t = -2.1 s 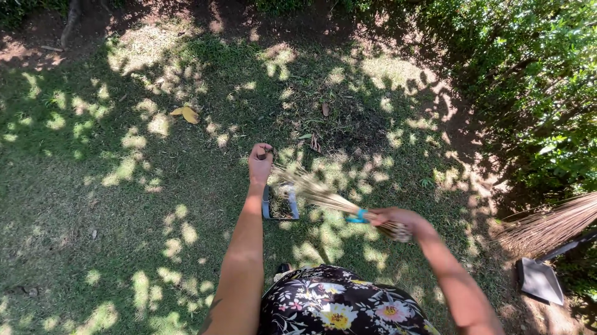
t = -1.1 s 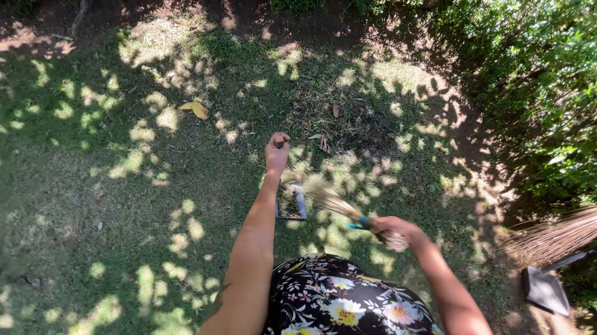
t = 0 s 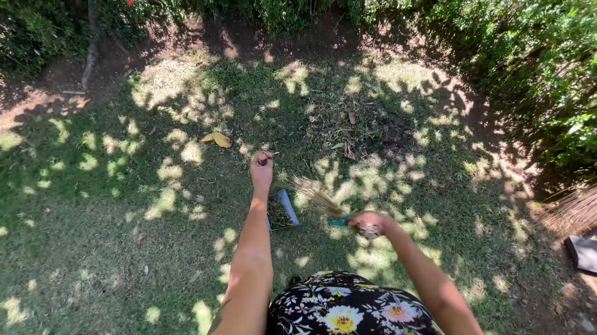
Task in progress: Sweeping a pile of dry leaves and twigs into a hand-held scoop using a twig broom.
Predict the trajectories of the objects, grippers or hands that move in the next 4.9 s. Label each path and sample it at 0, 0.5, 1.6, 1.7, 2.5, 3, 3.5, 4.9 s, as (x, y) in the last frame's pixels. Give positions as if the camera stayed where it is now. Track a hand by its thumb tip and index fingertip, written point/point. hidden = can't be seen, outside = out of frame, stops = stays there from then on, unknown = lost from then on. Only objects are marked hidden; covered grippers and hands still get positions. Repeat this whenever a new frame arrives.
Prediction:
twig broom with teal tie: (330, 208) (407, 182) (404, 175) (398, 186) (383, 184) (366, 203) (337, 218) (382, 182)
long-handled blue-grey scoop: (281, 210) (276, 208) (284, 207) (285, 207) (285, 205) (287, 206) (284, 206) (268, 208)
left hand: (271, 157)/(268, 160) (259, 161)/(256, 158) (270, 159)/(268, 156) (272, 159)/(270, 157) (272, 156)/(270, 152) (270, 158)/(268, 158) (271, 155)/(269, 151) (231, 143)/(229, 141)
right hand: (350, 219)/(345, 221) (420, 207)/(417, 205) (407, 201)/(407, 201) (393, 202)/(396, 207) (426, 212)/(418, 203) (371, 217)/(375, 214) (375, 242)/(366, 233) (400, 205)/(400, 210)

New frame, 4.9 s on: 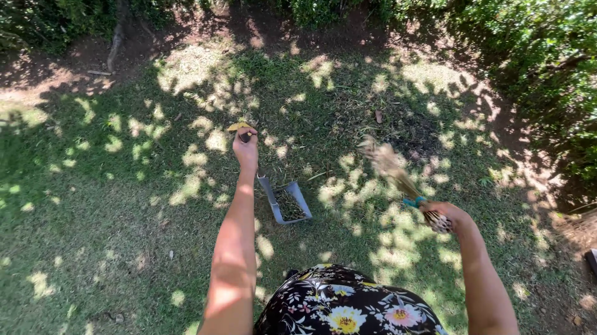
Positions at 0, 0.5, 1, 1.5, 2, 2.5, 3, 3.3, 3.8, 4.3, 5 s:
twig broom with teal tie: (403, 183) (334, 194) (331, 179) (334, 169) (327, 175) (338, 153) (313, 186) (349, 143) (314, 183) (351, 158) (308, 190)
long-handled blue-grey scoop: (287, 202) (264, 201) (260, 201) (263, 204) (260, 202) (262, 205) (264, 203) (261, 201) (265, 198) stops
left hand: (255, 135)/(254, 133) (241, 151)/(241, 150) (239, 151)/(238, 150) (239, 158)/(237, 156) (229, 156)/(228, 154) (235, 157)/(233, 154) stops
right hand: (420, 207)/(420, 212) (338, 212)/(339, 211) (370, 193)/(361, 187) (338, 182)/(342, 182) (372, 187)/(359, 179) (338, 165)/(341, 168) (353, 184)/(344, 180) (378, 162)/(374, 159) (332, 194)/(334, 195) (386, 173)/(377, 165) (340, 199)/(335, 194)

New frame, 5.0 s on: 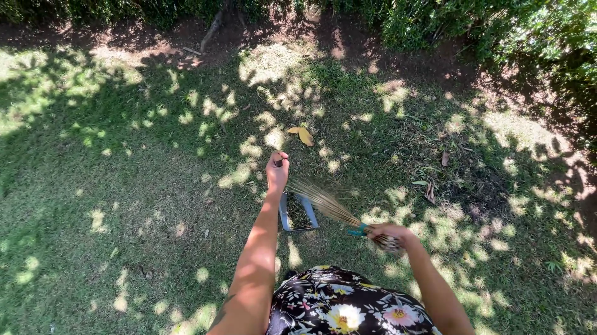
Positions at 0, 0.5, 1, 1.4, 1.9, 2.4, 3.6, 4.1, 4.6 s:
twig broom with teal tie: (341, 214) (402, 190) (351, 213) (381, 200) (378, 187) (350, 207) (340, 192) (381, 142) (337, 182)
long-handled blue-grey scoop: (298, 211) (298, 212) (298, 214) (296, 210) (300, 210) (294, 210) (296, 193) stops
left hand: (286, 159)/(285, 159) (288, 160)/(287, 157) (289, 161)/(288, 160) (289, 157)/(287, 154) (291, 159)/(290, 158) (273, 149)/(273, 149) stops
right hand: (370, 235)/(367, 228) (415, 218)/(414, 213) (362, 229)/(363, 230) (421, 222)/(413, 211) (378, 200)/(378, 201) (394, 222)/(387, 217) (371, 204)/(364, 198) (394, 166)/(392, 161) (359, 189)/(359, 190)

